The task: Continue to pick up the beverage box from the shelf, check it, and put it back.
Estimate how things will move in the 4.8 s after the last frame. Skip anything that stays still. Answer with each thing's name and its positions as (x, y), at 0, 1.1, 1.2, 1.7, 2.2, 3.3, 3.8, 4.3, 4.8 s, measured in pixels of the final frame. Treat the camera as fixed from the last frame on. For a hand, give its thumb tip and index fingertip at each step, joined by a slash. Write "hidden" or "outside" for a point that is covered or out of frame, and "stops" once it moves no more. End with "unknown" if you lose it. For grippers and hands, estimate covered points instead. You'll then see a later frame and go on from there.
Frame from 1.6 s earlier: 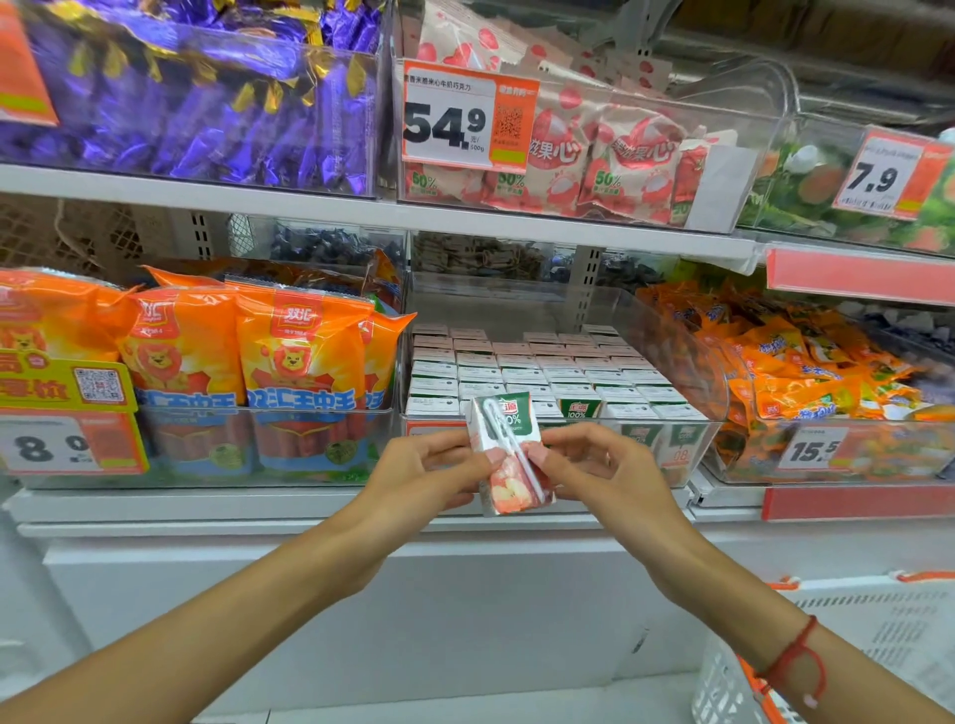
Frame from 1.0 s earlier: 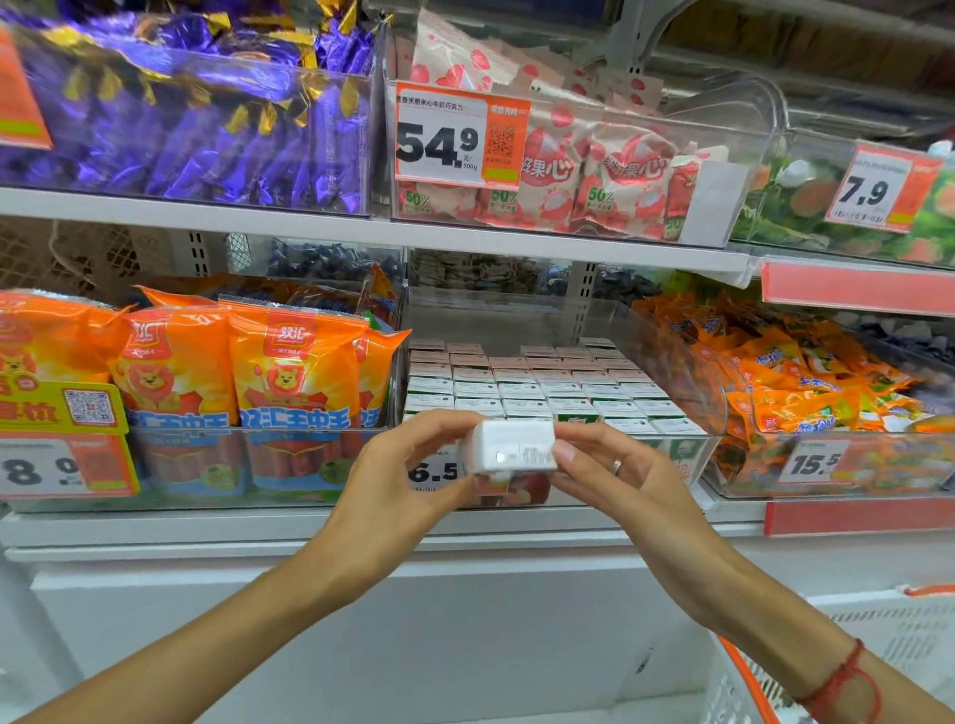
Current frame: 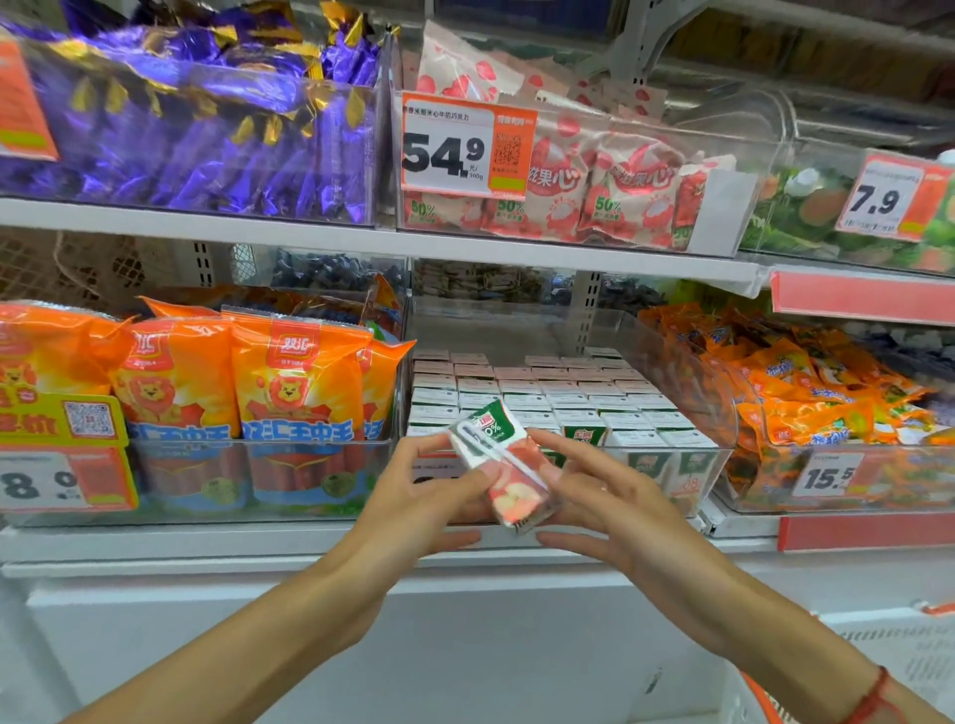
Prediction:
small apple juice carton: (506, 466) (607, 396) (611, 402) (620, 475) (604, 458) stops
small apple juice carton: (582, 430) (582, 430) (582, 430) (582, 430) (582, 430) (577, 390) (546, 517) (519, 509) (527, 529)
left hand: (504, 466)/(477, 436) (585, 412)/(583, 370) (592, 417)/(599, 371) (603, 434)/(599, 450) (581, 418)/(574, 408) (554, 348)/(542, 334) (544, 480)/(531, 457) (511, 468)/(521, 460) (532, 479)/(533, 478)
right hand: (540, 473)/(518, 431) (629, 485)/(632, 428) (633, 490)/(633, 430) (634, 488)/(633, 428) (626, 489)/(621, 425) (624, 449)/(609, 403) (557, 478)/(528, 471) (529, 515)/(513, 471) (550, 489)/(538, 489)

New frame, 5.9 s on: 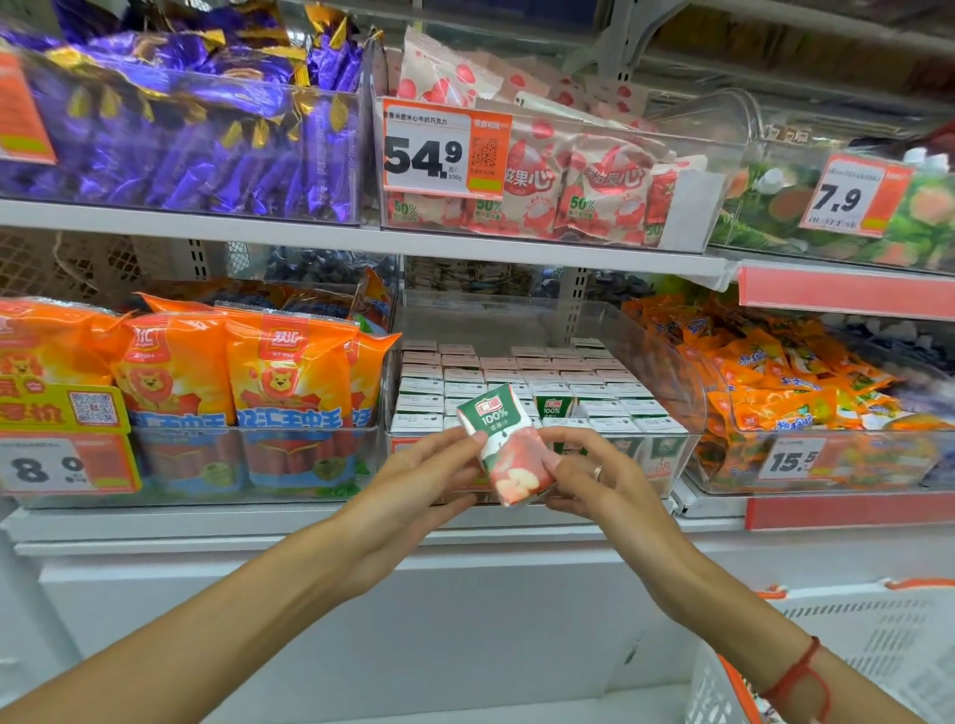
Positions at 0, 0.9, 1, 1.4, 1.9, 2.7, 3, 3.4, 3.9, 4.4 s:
small apple juice carton: (507, 445) (496, 444) (495, 445) (513, 444) (512, 462) (518, 446) (510, 447) (520, 470) (510, 432) (518, 429)
left hand: (486, 433)/(496, 429) (483, 433)/(500, 434) (489, 438)/(494, 424) (526, 484)/(508, 407) (536, 477)/(522, 444) (506, 440)/(490, 378) (491, 423)/(486, 401) (494, 434)/(499, 452) (493, 426)/(481, 378) (494, 414)/(491, 422)
right hand: (541, 458)/(528, 435) (522, 460)/(514, 448) (515, 466)/(508, 452) (528, 454)/(506, 435) (531, 457)/(517, 461) (544, 463)/(542, 388) (546, 458)/(522, 409) (549, 428)/(522, 456) (527, 456)/(523, 413) (538, 470)/(532, 410)

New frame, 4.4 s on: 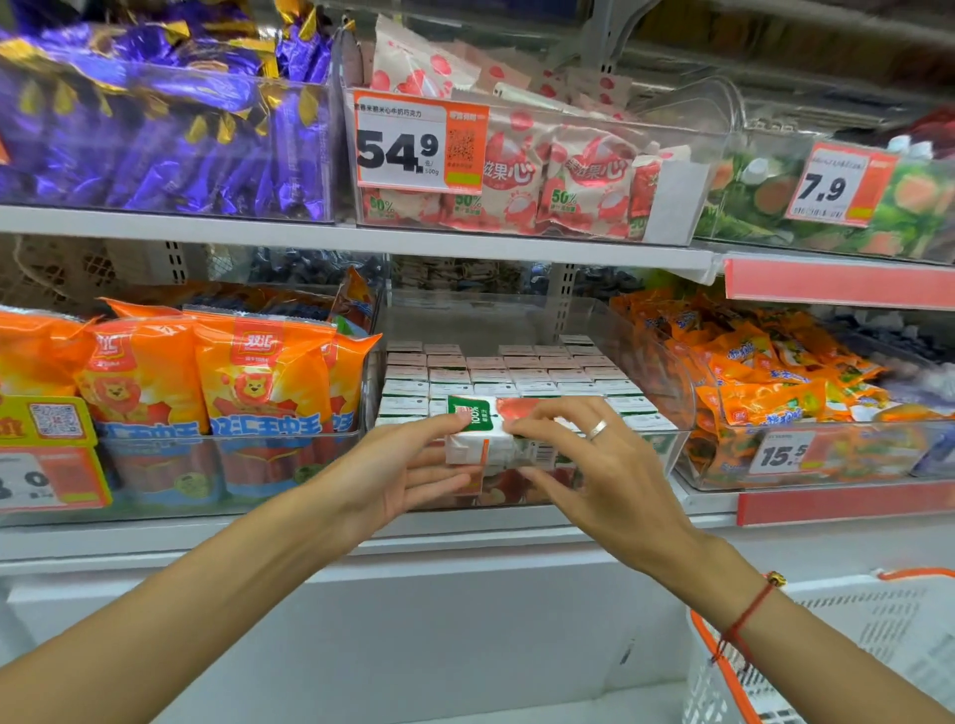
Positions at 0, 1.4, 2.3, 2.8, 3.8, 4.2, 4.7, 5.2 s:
small apple juice carton: (501, 431) (546, 411) stops
small apple juice carton: (539, 388) (539, 388) (539, 388) (543, 373) (487, 485) (463, 468) (466, 484) (474, 470)
left hand: (476, 417)/(475, 424) (548, 405)/(549, 398) (540, 397)/(528, 380) (542, 359)/(528, 337) (481, 469)/(483, 457) (458, 454)/(456, 444) (475, 457)/(454, 452) (473, 442)/(472, 435)
right hand: (524, 473)/(516, 411) (586, 444)/(585, 409) (589, 444)/(586, 421) (588, 448)/(585, 421) (502, 438)/(488, 444) (475, 493)/(465, 462) (472, 503)/(479, 471) (486, 508)/(474, 471)

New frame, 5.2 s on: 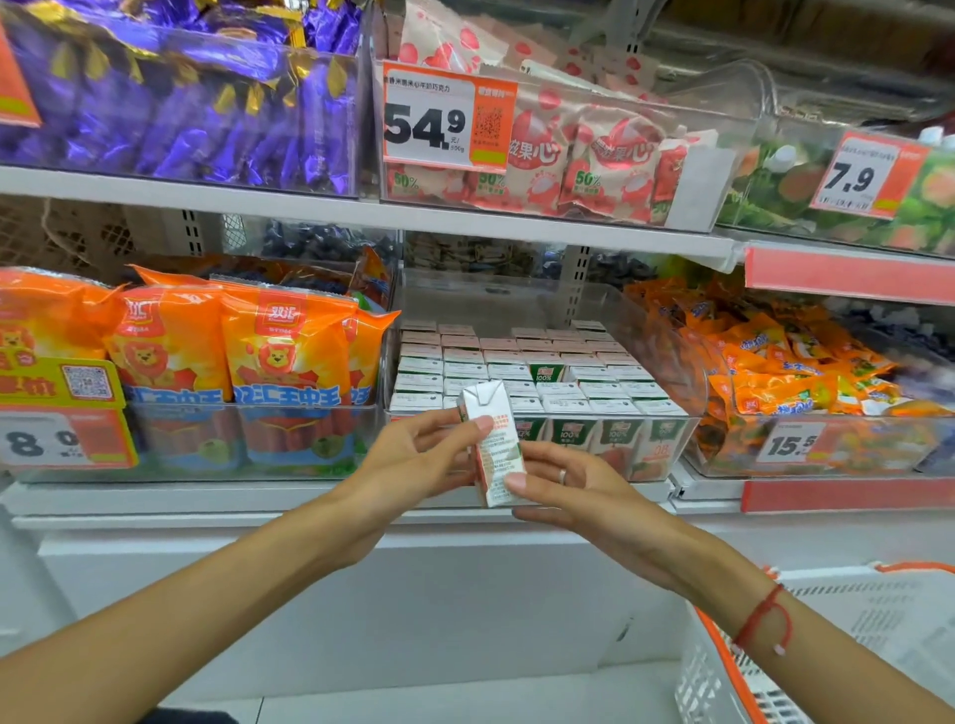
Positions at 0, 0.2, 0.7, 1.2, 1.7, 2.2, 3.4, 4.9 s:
small apple juice carton: (494, 443) (492, 434) (488, 427) (504, 434) (490, 422) (502, 435) (493, 441) (490, 412)
left hand: (491, 418)/(489, 412) (485, 410)/(487, 404) (486, 417)/(481, 409) (485, 443)/(492, 426) (509, 448)/(485, 384) (509, 469)/(503, 395) (477, 388)/(479, 424) (478, 395)/(480, 407)
right hand: (503, 480)/(490, 446) (490, 474)/(495, 437) (484, 462)/(505, 425) (510, 469)/(521, 416) (530, 423)/(503, 430) (536, 417)/(512, 443) (519, 422)/(500, 419) (516, 457)/(510, 392)

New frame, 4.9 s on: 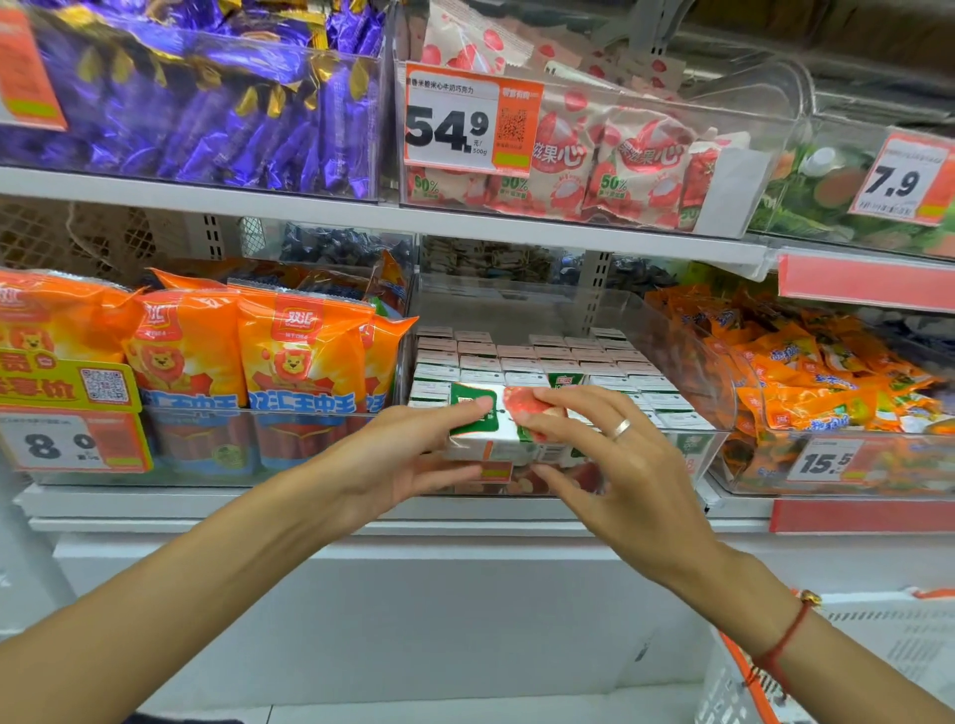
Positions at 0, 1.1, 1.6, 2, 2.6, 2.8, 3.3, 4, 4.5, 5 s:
small apple juice carton: (509, 424) (571, 384) stops
small apple juice carton: (564, 378) (564, 378) (564, 378) (564, 378) (572, 331) (580, 350) (555, 489) (525, 482) (518, 502) (517, 474)
left hand: (497, 406)/(498, 418) (584, 385)/(575, 372) (571, 363)/(575, 359) (563, 374)/(557, 360) (572, 314)/(561, 292) (570, 320)/(561, 301) (545, 443)/(524, 431) (511, 453)/(516, 433) (521, 462)/(512, 451) (514, 441)/(513, 430)
right hand: (535, 471)/(531, 403) (602, 424)/(602, 399) (606, 425)/(599, 399) (604, 426)/(597, 398) (603, 423)/(602, 397) (628, 384)/(618, 363) (566, 474)/(544, 474) (530, 500)/(538, 435) (543, 472)/(525, 487) (519, 495)/(509, 477)

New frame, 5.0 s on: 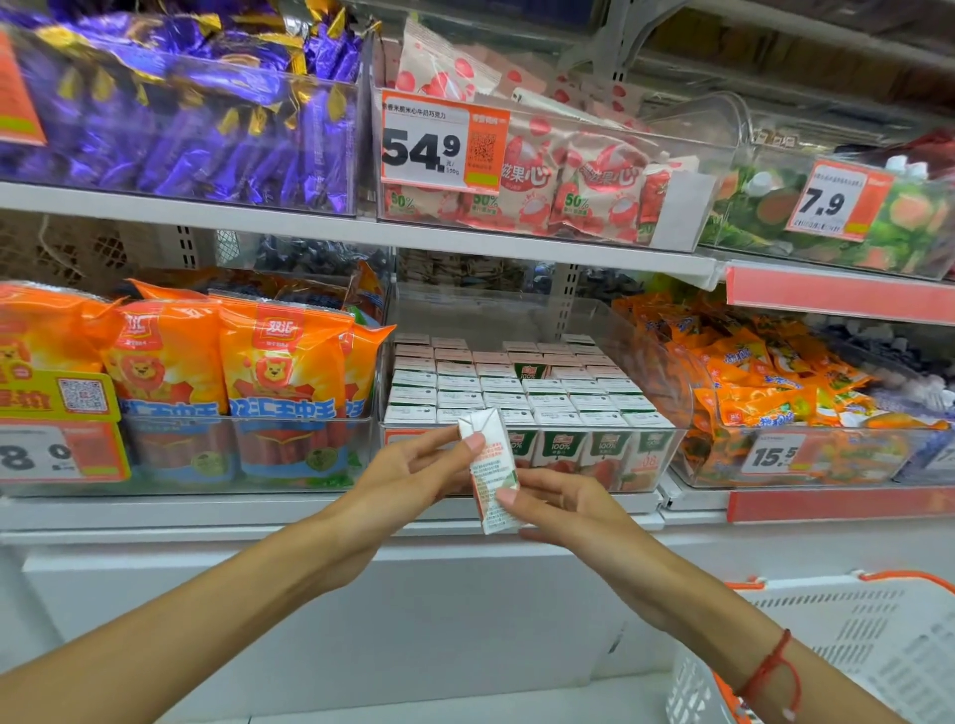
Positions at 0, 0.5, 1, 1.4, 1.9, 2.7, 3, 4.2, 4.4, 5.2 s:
small apple juice carton: (491, 470) (485, 487) (486, 479) (489, 470) (503, 468) (479, 457) (501, 470) (503, 446) (499, 415) (540, 351)
left hand: (488, 440)/(488, 431) (490, 463)/(483, 451) (481, 451)/(493, 439) (509, 462)/(503, 430) (511, 500)/(524, 412) (472, 424)/(470, 411) (481, 430)/(488, 457) (506, 435)/(499, 432) (492, 407)/(488, 405) (545, 357)/(543, 321)
right hand: (494, 491)/(485, 475) (475, 520)/(503, 481) (497, 501)/(492, 487) (489, 507)/(506, 479) (539, 449)/(523, 447) (503, 505)/(488, 426) (525, 447)/(504, 451) (516, 483)/(512, 409) (523, 458)/(533, 375) (585, 422)/(574, 398)

